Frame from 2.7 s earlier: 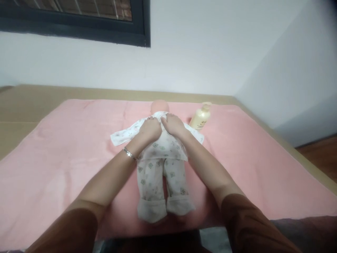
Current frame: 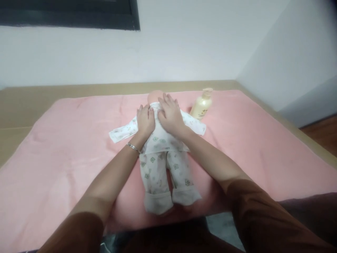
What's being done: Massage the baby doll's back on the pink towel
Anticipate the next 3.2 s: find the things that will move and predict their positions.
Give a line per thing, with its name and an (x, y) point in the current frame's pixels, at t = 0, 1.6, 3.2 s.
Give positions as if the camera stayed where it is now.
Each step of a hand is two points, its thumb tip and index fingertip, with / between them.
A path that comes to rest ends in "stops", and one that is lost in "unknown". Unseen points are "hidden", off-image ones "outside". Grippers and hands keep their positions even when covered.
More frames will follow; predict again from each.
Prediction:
right hand: (159, 113)/(155, 102) (201, 76)/(201, 72) (198, 91)/(197, 85)

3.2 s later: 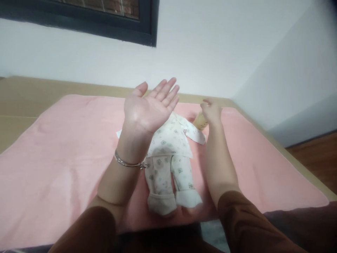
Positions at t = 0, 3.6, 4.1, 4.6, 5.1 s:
right hand: (204, 104)/(203, 99) outside/(113, 169) (253, 124)/(217, 78) (166, 114)/(161, 110) (167, 117)/(165, 109)

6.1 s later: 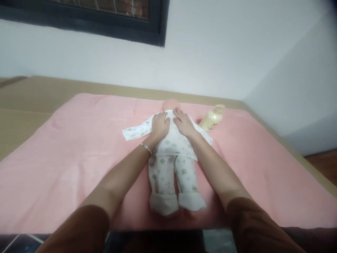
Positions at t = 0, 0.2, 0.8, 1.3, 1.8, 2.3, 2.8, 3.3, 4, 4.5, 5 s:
left hand: (167, 118)/(168, 114) (167, 118)/(168, 114) (166, 118)/(168, 114) (165, 118)/(168, 113) (165, 118)/(168, 114) (169, 120)/(167, 116) (172, 122)/(172, 123) (167, 117)/(169, 122) (170, 118)/(167, 123) (171, 121)/(168, 122) (169, 116)/(167, 119)
right hand: (174, 118)/(172, 111) (173, 121)/(174, 114) (172, 122)/(177, 114) (170, 120)/(169, 112) (169, 123)/(165, 114) (173, 120)/(178, 117) (176, 116)/(176, 118) (174, 121)/(175, 123) (175, 120)/(177, 122) (176, 117)/(176, 118) (175, 121)/(176, 123)

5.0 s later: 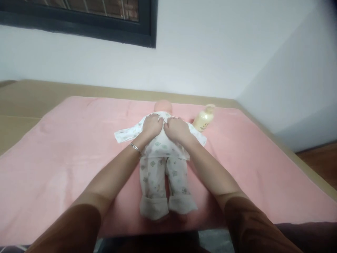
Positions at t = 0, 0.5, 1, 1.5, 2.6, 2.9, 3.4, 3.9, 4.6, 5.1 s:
right hand: (166, 123)/(168, 125) (167, 118)/(169, 117) (167, 118)/(168, 117) (162, 127)/(162, 117) (166, 118)/(165, 118) (166, 118)/(167, 118) (167, 119)/(165, 122) (167, 120)/(168, 123) (167, 118)/(169, 117) (166, 117)/(169, 116)

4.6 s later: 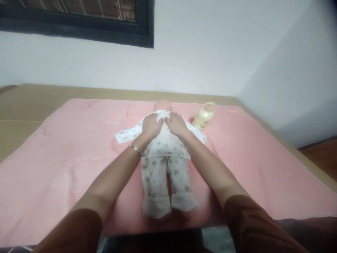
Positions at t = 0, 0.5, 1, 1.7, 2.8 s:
left hand: (161, 118)/(158, 115) (161, 118)/(157, 115) (164, 122)/(162, 124) (160, 117)/(156, 119) (162, 119)/(160, 119)

